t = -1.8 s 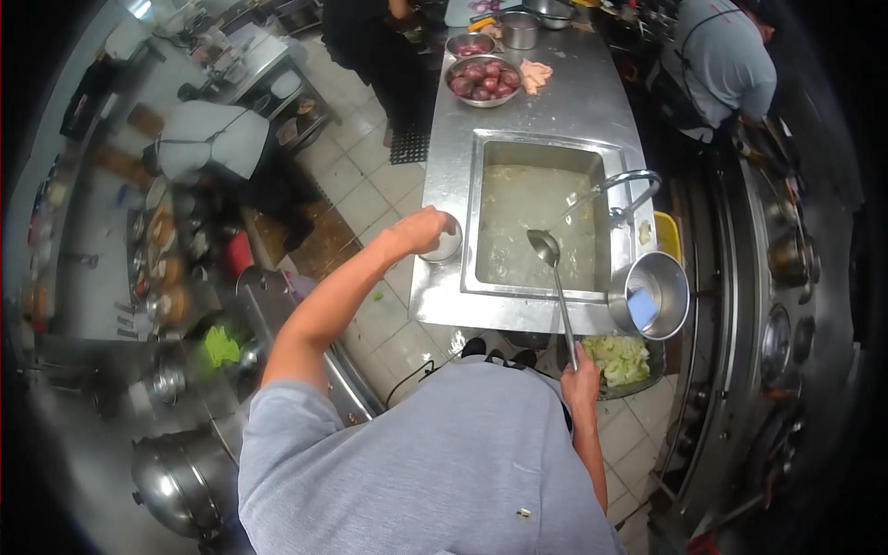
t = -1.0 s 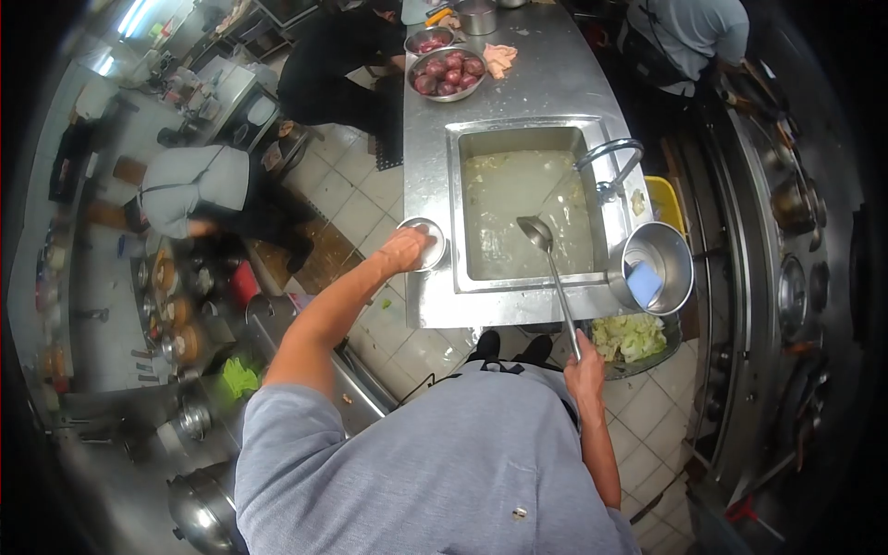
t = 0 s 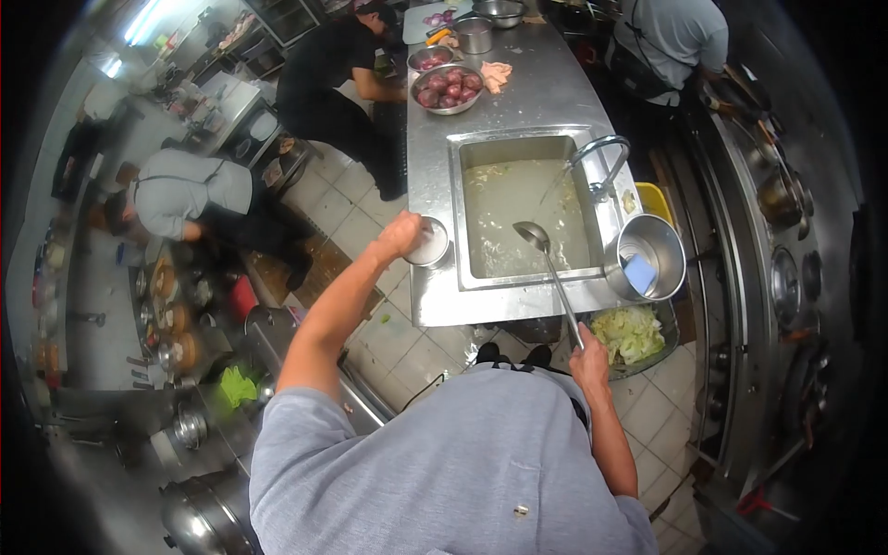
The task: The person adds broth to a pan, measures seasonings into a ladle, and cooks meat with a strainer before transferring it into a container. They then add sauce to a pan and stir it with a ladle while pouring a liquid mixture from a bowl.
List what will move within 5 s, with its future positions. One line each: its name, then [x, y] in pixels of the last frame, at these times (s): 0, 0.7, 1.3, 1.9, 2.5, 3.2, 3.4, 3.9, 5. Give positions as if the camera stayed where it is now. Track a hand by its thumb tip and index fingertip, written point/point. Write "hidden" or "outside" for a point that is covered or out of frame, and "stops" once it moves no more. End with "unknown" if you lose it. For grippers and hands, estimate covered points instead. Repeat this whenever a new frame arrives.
small metal bowl of white liquid: [425, 240] [425, 240] [425, 240] [425, 240] [425, 240] [425, 240] [425, 240] [423, 242] [458, 514]
long-handled metal ladle: [555, 279] [555, 278] [554, 275] [556, 277] [579, 283] [570, 297] [565, 283] [547, 246] [412, 508]
left hand: [419, 238]/[429, 232] [421, 254]/[436, 239] [424, 251]/[431, 243] [419, 241]/[424, 236] [546, 196]/[546, 198] [582, 203]/[567, 196] [559, 202]/[557, 196] [410, 255]/[393, 254] [464, 536]/[455, 540]
right hand: [580, 350]/[583, 324] [582, 350]/[584, 326] [580, 348]/[583, 322] [580, 348]/[582, 323] [593, 356]/[601, 335] [595, 366]/[596, 348] [592, 355]/[595, 346] [590, 326]/[594, 325] [481, 487]/[492, 478]

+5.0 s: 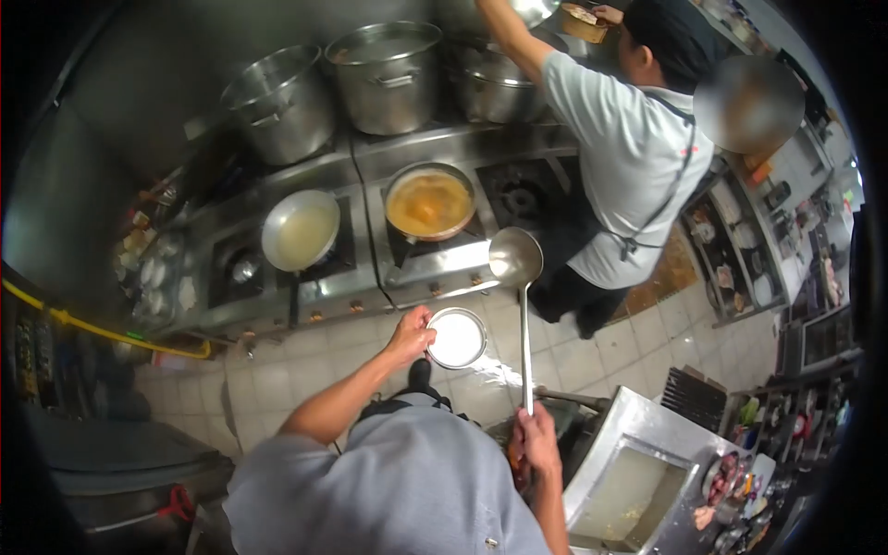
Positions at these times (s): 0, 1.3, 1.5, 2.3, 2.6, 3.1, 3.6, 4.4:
small metal bowl of white liquid: [455, 339] [368, 219] [378, 201] [395, 180] [395, 178] [394, 172] [387, 171] [379, 175]
long-handled metal ladle: [524, 326] [449, 210] [466, 206] [445, 213] [468, 216] [468, 224] [443, 217] [468, 214]
left hand: [435, 337]/[433, 323] [352, 222]/[347, 216] [363, 201]/[358, 196] [379, 174]/[375, 169] [380, 172]/[376, 167] [379, 167]/[375, 162] [371, 168]/[366, 164] [365, 179]/[357, 177]
right hand: [522, 410]/[519, 420] [469, 242]/[464, 250] [481, 244]/[479, 252] [463, 240]/[456, 247] [478, 246]/[476, 255] [474, 247]/[478, 251] [467, 242]/[455, 249] [478, 241]/[484, 245]

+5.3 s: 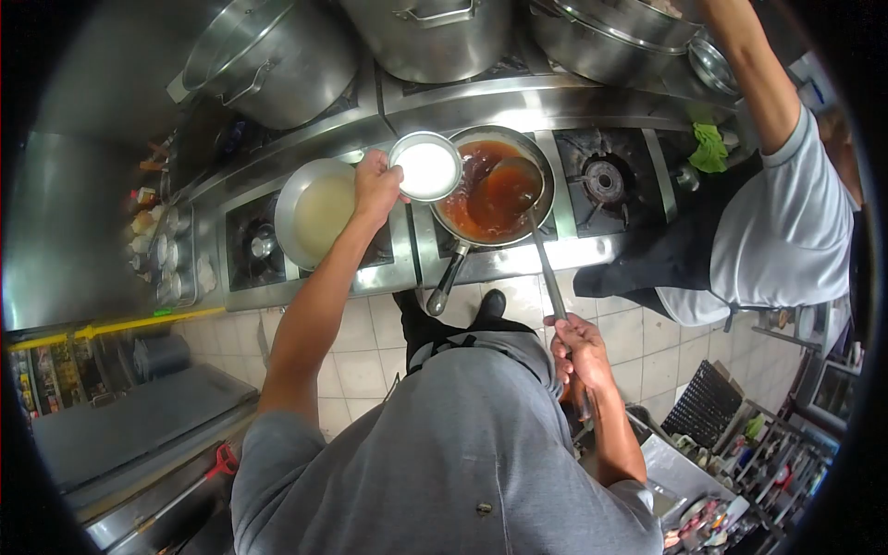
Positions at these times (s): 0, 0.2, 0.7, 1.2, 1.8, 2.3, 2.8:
small metal bowl of white liquid: [425, 166] [431, 164] [442, 166] [452, 164] [446, 149] [421, 146] [399, 238]
long-handled metal ladle: [542, 255] [556, 246] [532, 243] [525, 259] [554, 248] [506, 261] [545, 240]
left hand: [402, 171]/[394, 165] [408, 164]/[401, 155] [419, 161]/[410, 150] [429, 158]/[424, 148] [421, 146]/[413, 137] [398, 160]/[387, 153] [380, 256]/[371, 249]
right hand: [559, 320]/[546, 326] [567, 314]/[559, 317] [540, 290]/[540, 292] [543, 318]/[530, 321] [558, 293]/[563, 290] [536, 307]/[518, 311] [564, 309]/[555, 310]

